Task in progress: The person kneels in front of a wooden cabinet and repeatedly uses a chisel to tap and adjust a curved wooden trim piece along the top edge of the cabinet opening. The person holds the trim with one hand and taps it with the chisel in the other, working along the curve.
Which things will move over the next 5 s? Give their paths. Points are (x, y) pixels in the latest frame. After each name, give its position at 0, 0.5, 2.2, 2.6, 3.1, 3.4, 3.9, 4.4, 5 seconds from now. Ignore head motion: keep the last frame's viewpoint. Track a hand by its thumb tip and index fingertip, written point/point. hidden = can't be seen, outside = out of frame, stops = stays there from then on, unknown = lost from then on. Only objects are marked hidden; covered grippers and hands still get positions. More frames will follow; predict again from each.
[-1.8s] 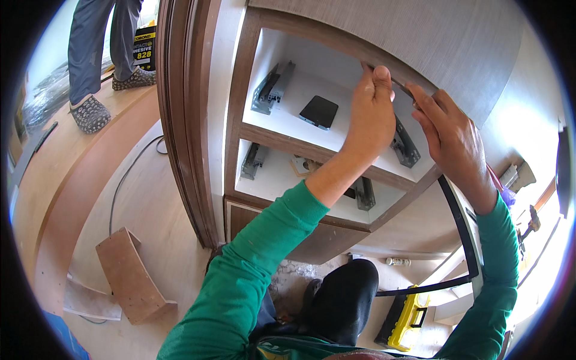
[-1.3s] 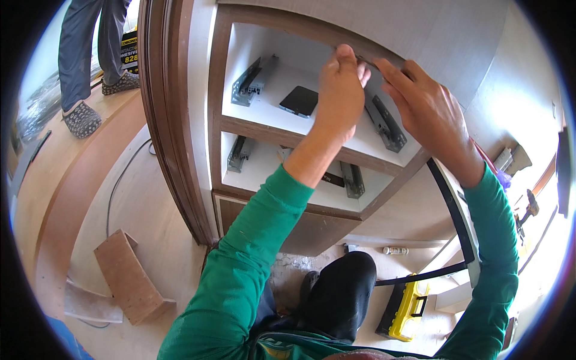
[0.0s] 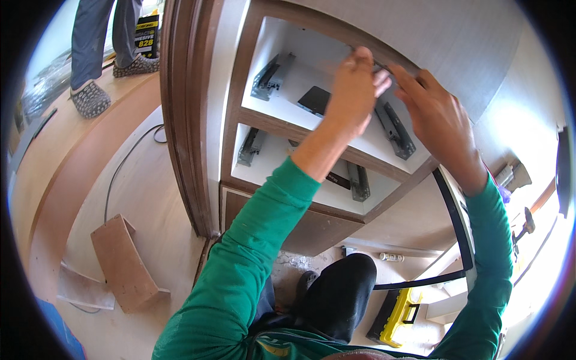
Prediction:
flat steel chisel with wooden handle: (392, 73) (392, 74) (386, 68) (378, 65) (380, 66) (378, 64) (374, 63) (373, 63) (368, 60)
left hand: (360, 44)/(383, 60) (360, 42)/(379, 62) (357, 39)/(374, 58) (353, 39)/(368, 52) (359, 42)/(372, 62) (352, 38)/(368, 56) (350, 38)/(367, 53) (354, 42)/(368, 54) (341, 35)/(356, 52)
right hand: (404, 95)/(397, 68) (406, 95)/(397, 69) (400, 85)/(394, 59) (396, 82)/(384, 57) (397, 87)/(389, 61) (397, 87)/(385, 58) (397, 89)/(384, 58) (395, 86)/(385, 57) (393, 84)/(380, 55)

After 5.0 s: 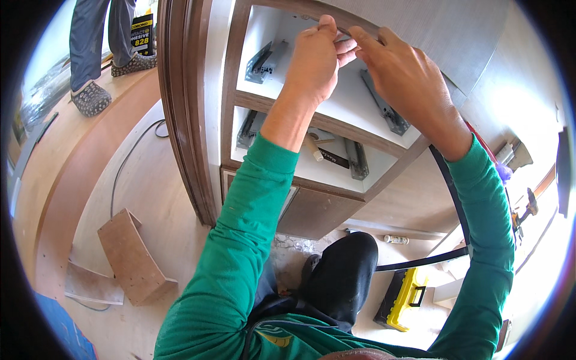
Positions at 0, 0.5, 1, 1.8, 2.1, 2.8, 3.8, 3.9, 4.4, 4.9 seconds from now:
flat steel chisel with wooden handle: (353, 38) (355, 40) (351, 36) (340, 35) (386, 62) (403, 53) (430, 46) (429, 45) (416, 47) (367, 33)
left hand: (325, 17)/(341, 31) (332, 19)/(349, 32) (325, 16)/(343, 32) (322, 17)/(339, 26) (310, 5)/(310, 24) (306, 21)/(315, 16) (287, 23)/(284, 7) (278, 20)/(293, 16) (287, 16)/(299, 24) (325, 21)/(342, 28)
right hand: (379, 59)/(363, 32) (382, 61)/(365, 32) (369, 53)/(358, 28) (363, 48)/(344, 24) (398, 79)/(391, 57) (407, 69)/(406, 46) (427, 62)/(435, 38) (429, 63)/(434, 38) (416, 62)/(415, 37) (376, 44)/(363, 24)

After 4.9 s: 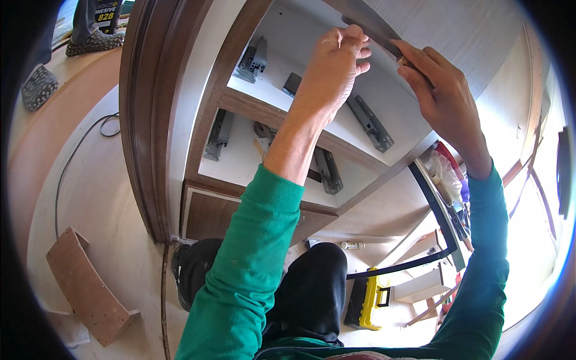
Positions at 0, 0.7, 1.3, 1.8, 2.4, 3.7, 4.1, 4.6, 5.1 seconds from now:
flat steel chisel with wooden handle: (398, 54) (387, 45) (390, 49) (388, 52) (381, 46) (386, 48) (381, 47) (374, 44) (369, 40)
left hand: (360, 28)/(365, 39) (361, 16)/(357, 33) (361, 21)/(360, 36) (361, 23)/(360, 41) (353, 16)/(353, 32) (359, 16)/(358, 37) (353, 12)/(354, 33) (349, 12)/(349, 32) (342, 7)/(344, 26)
right hand: (405, 68)/(396, 44) (393, 61)/(387, 36) (394, 63)/(388, 41) (396, 67)/(389, 44) (389, 60)/(383, 35) (392, 65)/(387, 42) (389, 63)/(384, 38) (384, 61)/(378, 37) (381, 57)/(375, 32)

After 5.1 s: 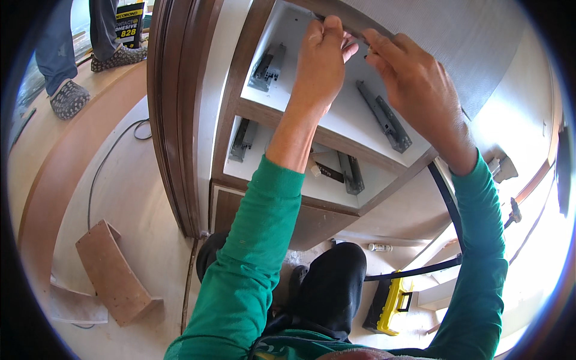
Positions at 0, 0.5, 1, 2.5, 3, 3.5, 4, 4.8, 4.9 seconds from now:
flat steel chisel with wooden handle: (366, 42) (363, 40) (354, 36) (349, 27) (346, 26) (339, 25) (329, 23) (429, 142) (427, 153)
left hand: (334, 13)/(344, 30) (331, 13)/(340, 26) (324, 10)/(336, 24) (311, 3)/(326, 14) (305, 4)/(322, 12) (300, 3)/(316, 10) (294, 0)/(302, 6) outside outside
right hand: (379, 58)/(371, 33) (373, 56)/(366, 33) (366, 51)/(360, 28) (363, 43)/(359, 23) (362, 46)/(354, 25) (351, 42)/(345, 19) (348, 40)/(341, 18) (437, 153)/(432, 134) (437, 165)/(432, 148)

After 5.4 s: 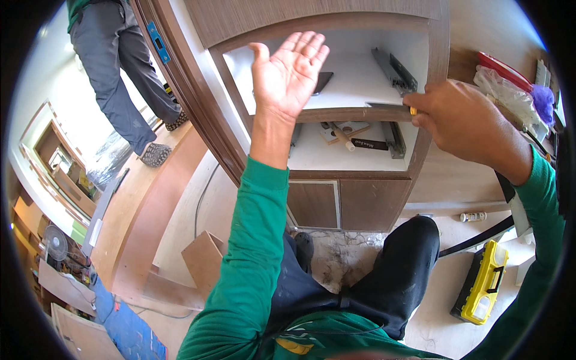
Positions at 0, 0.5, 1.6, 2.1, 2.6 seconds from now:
flat steel chisel with wooden handle: (405, 109) (406, 131) (394, 118) (377, 149) (389, 107)
left hand: (250, 43)/(300, 31) (243, 46)/(272, 42) (292, 90)/(309, 89) (277, 118)/(293, 119) (344, 205)/(341, 181)
right hand: (422, 116)/(417, 102) (424, 146)/(421, 134) (410, 138)/(410, 97) (378, 155)/(372, 150) (392, 122)/(400, 104)

